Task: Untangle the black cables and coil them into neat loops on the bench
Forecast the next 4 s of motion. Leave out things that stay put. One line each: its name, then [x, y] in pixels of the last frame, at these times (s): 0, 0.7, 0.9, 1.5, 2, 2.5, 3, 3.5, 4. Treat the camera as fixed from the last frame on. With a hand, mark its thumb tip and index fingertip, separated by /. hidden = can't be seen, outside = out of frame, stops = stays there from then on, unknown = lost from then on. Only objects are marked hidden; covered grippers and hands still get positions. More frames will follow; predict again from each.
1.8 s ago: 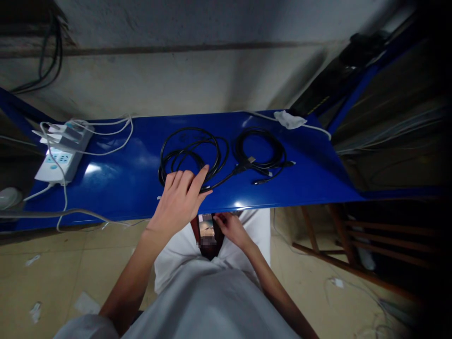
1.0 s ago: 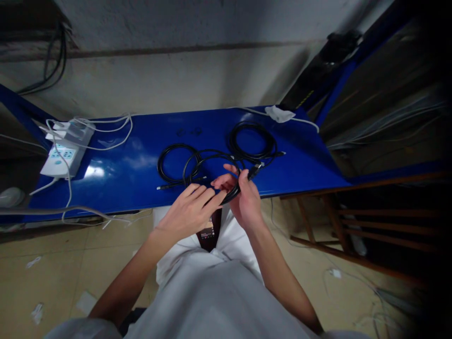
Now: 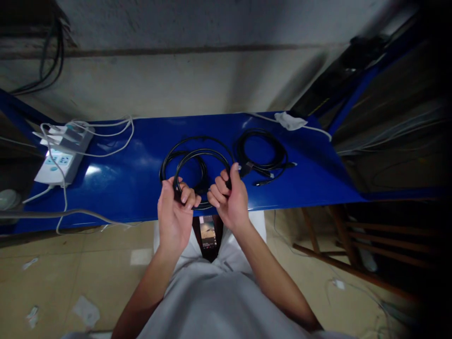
black cable: [201, 173] [184, 163] [185, 162] [184, 168] [179, 170] stops
small black twist tie: hidden hidden hidden hidden hidden [186, 137] [204, 149] [184, 179] [188, 177]
left hand: [163, 175]/[182, 181] [174, 162]/[163, 145] [173, 155]/[169, 135] [196, 190]/[191, 192] [191, 189]/[185, 193] [189, 189]/[185, 194] [191, 185]/[191, 178] [188, 181]/[192, 177] [184, 178]/[185, 177]
right hand: [237, 158]/[226, 180] [199, 157]/[201, 167] [203, 149]/[206, 168] [206, 148]/[205, 157] [190, 142]/[185, 139] [187, 137]/[187, 138] [205, 142]/[210, 144] [183, 178]/[186, 179] [191, 179]/[192, 177]

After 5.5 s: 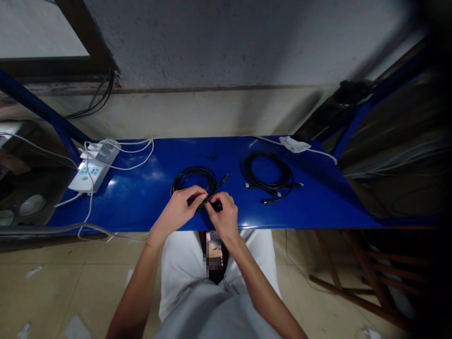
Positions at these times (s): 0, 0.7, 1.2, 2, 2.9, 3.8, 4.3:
left hand: [206, 195]/[210, 197] [204, 195]/[207, 196] [203, 200]/[206, 204] [203, 197]/[205, 200] [197, 198]/[199, 202] stops
right hand: [208, 200]/[211, 204] [206, 206]/[208, 203] [205, 206]/[203, 195] [203, 208]/[202, 204] [203, 206]/[203, 201] [204, 207]/[203, 205] [207, 203]/[202, 205]

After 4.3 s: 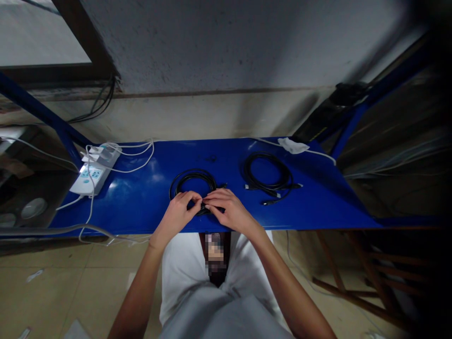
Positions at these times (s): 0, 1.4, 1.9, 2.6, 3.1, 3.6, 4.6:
left hand: [200, 200]/[201, 202] [205, 202]/[207, 205] [203, 202]/[205, 202] [206, 207]/[209, 207] [207, 207]/[209, 209] [206, 204]/[208, 209] [208, 209]/[207, 209]
right hand: [206, 205]/[201, 207] [204, 205]/[207, 206] [207, 205]/[206, 206] [206, 204]/[211, 207] [205, 205]/[208, 206] [204, 206]/[209, 209] [206, 209]/[208, 211]

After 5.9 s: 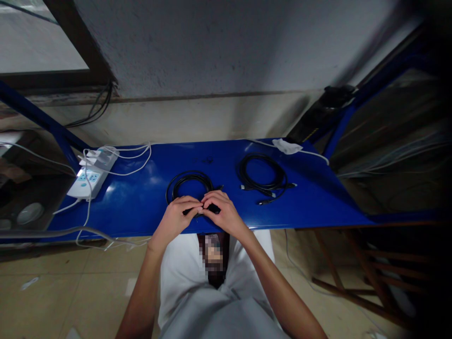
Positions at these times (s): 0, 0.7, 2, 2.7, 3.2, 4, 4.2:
black cable: [190, 193] [190, 193] [171, 187] stops
black cable: [190, 195] [190, 195] [172, 189] stops
black cable: [261, 175] [261, 175] [267, 177] [261, 186] [250, 191] [249, 184] [246, 184]
black cable: [262, 172] [262, 172] [267, 174] [261, 182] [250, 188] [249, 183] [254, 181]
left hand: [202, 207]/[205, 208] [204, 213]/[206, 208] [219, 241]/[216, 240] [224, 242]/[223, 233] [224, 220]/[227, 217] [238, 200]/[241, 198] [238, 198]/[240, 194]
right hand: [200, 210]/[204, 209] [217, 215]/[213, 207] [258, 198]/[262, 185] [260, 212]/[253, 198] [242, 208]/[241, 204] [249, 205]/[248, 200] [260, 197]/[254, 196]

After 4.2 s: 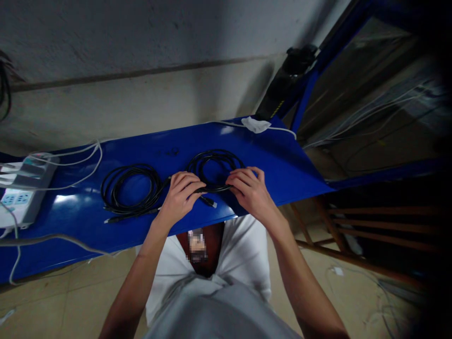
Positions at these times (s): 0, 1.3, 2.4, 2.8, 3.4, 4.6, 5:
black cable: [210, 175] [198, 185] [198, 189] [174, 185] [144, 178] [170, 191] [170, 195]
black cable: [221, 169] [242, 162] stops
left hand: [204, 190]/[207, 187] [203, 207]/[206, 199] [207, 209]/[210, 202] [181, 206]/[185, 199] [148, 199]/[153, 194] [187, 206]/[190, 191] [189, 209]/[193, 200]
right hand: [229, 185]/[223, 185] [211, 212]/[221, 200] [223, 187]/[222, 192] [198, 184]/[205, 183] [162, 157]/[158, 147] [191, 206]/[193, 203] [191, 208]/[192, 205]

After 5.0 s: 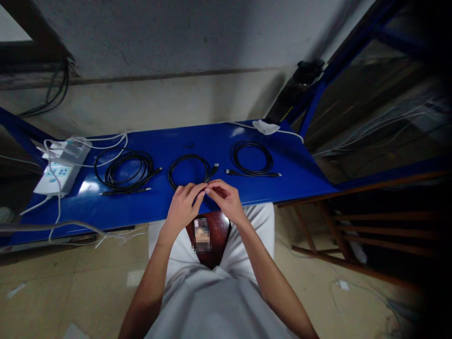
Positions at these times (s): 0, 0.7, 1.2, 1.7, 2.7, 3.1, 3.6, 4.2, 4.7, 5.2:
left hand: [203, 193]/[207, 186] [201, 196]/[199, 197] [197, 192]/[195, 191] [199, 192]/[199, 191] [198, 192]/[198, 191] [200, 191]/[200, 191] [201, 190]/[200, 193] [200, 185]/[202, 187] [201, 185]/[204, 185] [200, 185]/[202, 183]

